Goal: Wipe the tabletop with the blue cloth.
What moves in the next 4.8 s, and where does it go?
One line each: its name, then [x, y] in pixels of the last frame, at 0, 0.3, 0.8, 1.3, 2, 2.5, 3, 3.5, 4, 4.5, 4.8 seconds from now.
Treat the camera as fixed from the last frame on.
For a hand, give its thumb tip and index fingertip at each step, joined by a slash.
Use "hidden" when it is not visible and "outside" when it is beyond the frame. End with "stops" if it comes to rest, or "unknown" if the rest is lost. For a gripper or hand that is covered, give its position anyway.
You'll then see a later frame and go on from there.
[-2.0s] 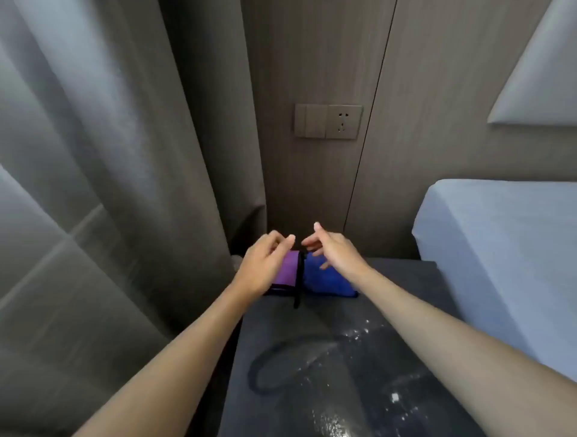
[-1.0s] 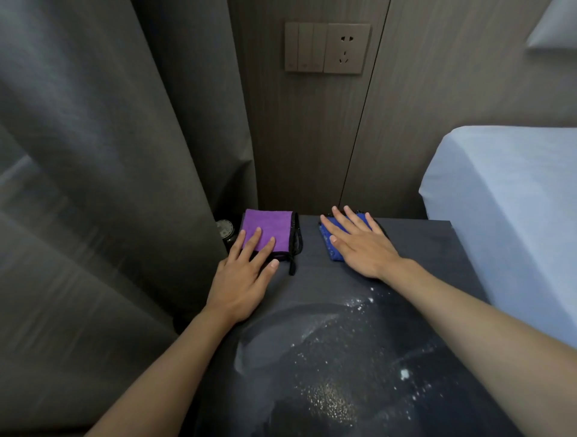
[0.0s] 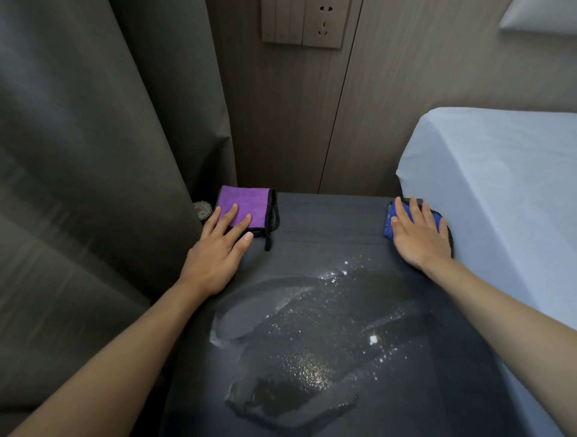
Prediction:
blue cloth with dark gray reverse: [417, 225] [414, 245] [367, 265] [298, 267] [245, 281] [270, 303] [345, 296] [407, 289] [430, 291] [435, 325] [432, 322]
right hand: [397, 217]/[401, 198] [392, 228]/[410, 214] [344, 242]/[367, 224] [269, 249]/[295, 226] [207, 284]/[213, 251] [259, 315]/[229, 297] [339, 306]/[308, 289] [404, 290]/[370, 267] [420, 289]/[401, 257] [444, 295]/[431, 287] [430, 311]/[432, 263]

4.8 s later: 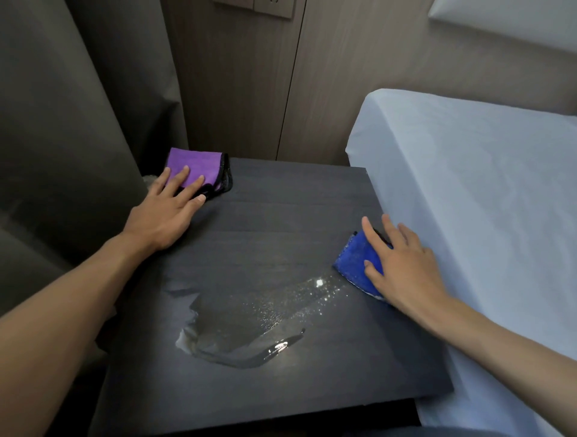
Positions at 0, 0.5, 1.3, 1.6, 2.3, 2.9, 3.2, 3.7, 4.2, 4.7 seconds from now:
blue cloth with dark gray reverse: [370, 266] [368, 266] [232, 287] [169, 288] [166, 362] [180, 344] [189, 350] [247, 357] [320, 339] [376, 319]
right hand: [368, 257]/[370, 216] [365, 259]/[358, 230] [211, 278]/[241, 257] [141, 282]/[170, 249] [166, 373]/[120, 366] [117, 364]/[131, 304] [131, 385]/[124, 333] [217, 388]/[181, 363] [297, 359]/[263, 338] [349, 322]/[321, 295]

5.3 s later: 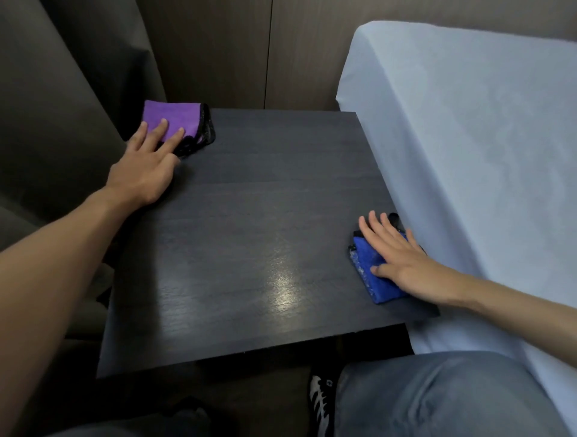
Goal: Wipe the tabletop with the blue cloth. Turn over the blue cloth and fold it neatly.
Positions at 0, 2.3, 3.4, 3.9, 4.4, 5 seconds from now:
blue cloth with dark gray reverse: [386, 265] [180, 333] [398, 281] [404, 294] [372, 106] outside
left hand: [175, 156]/[179, 128] [177, 153]/[177, 127] [190, 177]/[189, 164] [303, 247]/[304, 238] [344, 48]/outside unknown
right hand: [370, 266]/[357, 218] [134, 360]/[133, 302] [373, 266]/[371, 248] [391, 259]/[376, 251] outside unknown

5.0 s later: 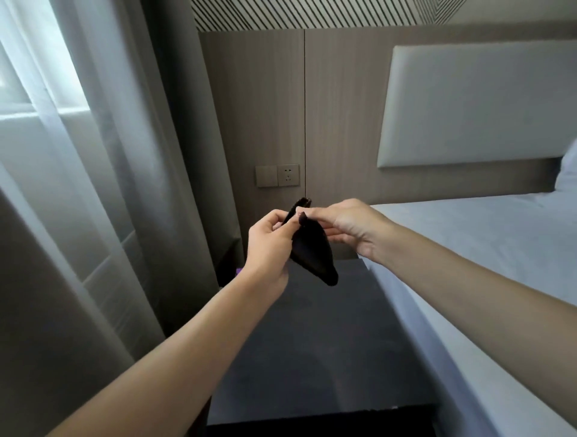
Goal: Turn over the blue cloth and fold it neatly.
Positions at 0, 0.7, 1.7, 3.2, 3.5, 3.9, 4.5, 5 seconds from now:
blue cloth with dark gray reverse: [311, 243] [307, 207] [294, 204] [302, 241] [314, 241] [320, 228] [314, 206] [345, 228]
left hand: [303, 215]/[304, 226] [270, 179]/[269, 190] [255, 178]/[260, 190] [241, 183]/[271, 200] [260, 216]/[273, 224] [258, 227]/[254, 210] [253, 223]/[240, 218] [340, 215]/[346, 218]
right hand: [297, 213]/[306, 225] [354, 192]/[352, 198] [360, 141]/[358, 150] [368, 228]/[348, 204] [359, 204]/[354, 190] [373, 191]/[364, 187] [367, 146]/[373, 161] [309, 148]/[320, 166]

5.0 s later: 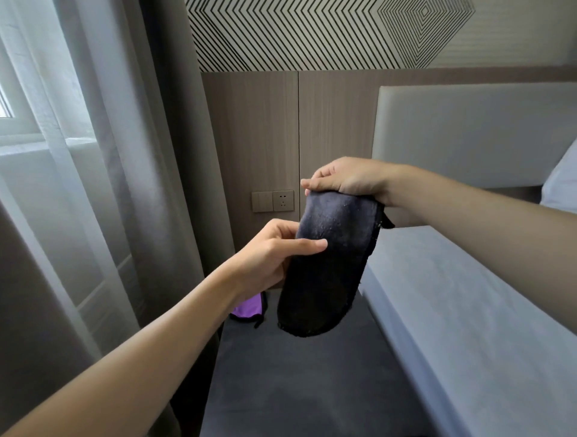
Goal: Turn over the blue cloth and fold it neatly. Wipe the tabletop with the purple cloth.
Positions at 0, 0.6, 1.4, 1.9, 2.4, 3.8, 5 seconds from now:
blue cloth with dark gray reverse: [330, 258] [316, 245] [316, 229] [329, 288] [337, 299] stops
purple cloth with black trim: [248, 305] [248, 305] [248, 305] [248, 305] [248, 305] [248, 303] [289, 299]
left hand: [325, 247]/[331, 249] [308, 223]/[316, 207] [293, 209]/[294, 203] [314, 263]/[313, 263] [328, 290]/[328, 291] [239, 302]/[238, 295] [293, 296]/[287, 285]
right hand: [298, 184]/[308, 200] [351, 207]/[327, 249] [339, 203]/[339, 207] [345, 268]/[340, 265] [347, 280]/[346, 282] [255, 294]/[258, 283] [292, 301]/[292, 284]

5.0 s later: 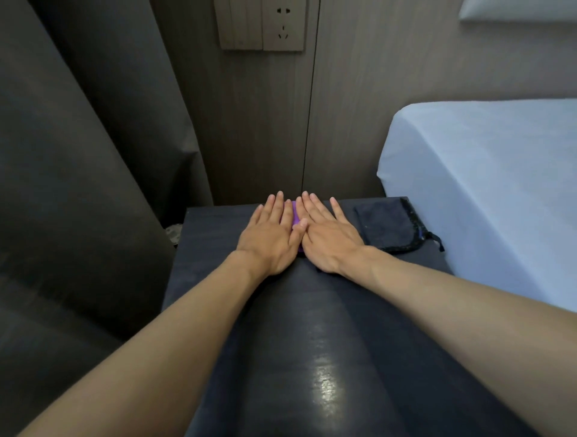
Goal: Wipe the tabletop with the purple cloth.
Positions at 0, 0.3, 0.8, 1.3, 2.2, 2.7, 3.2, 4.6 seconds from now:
purple cloth with black trim: [296, 225] [319, 225] [302, 249] [237, 266] [260, 306] [336, 301] [387, 292] [447, 302]
left hand: [303, 221]/[290, 198] [321, 222]/[319, 198] [302, 246]/[309, 219] [241, 264]/[241, 232] [288, 308]/[230, 270] [370, 304]/[303, 263] [422, 298]/[354, 252] [472, 317]/[451, 263]
right hand: [300, 227]/[299, 196] [322, 228]/[329, 198] [301, 255]/[328, 225] [236, 275]/[255, 233] [260, 311]/[249, 267] [336, 305]/[322, 260] [392, 301]/[373, 254] [439, 306]/[453, 266]

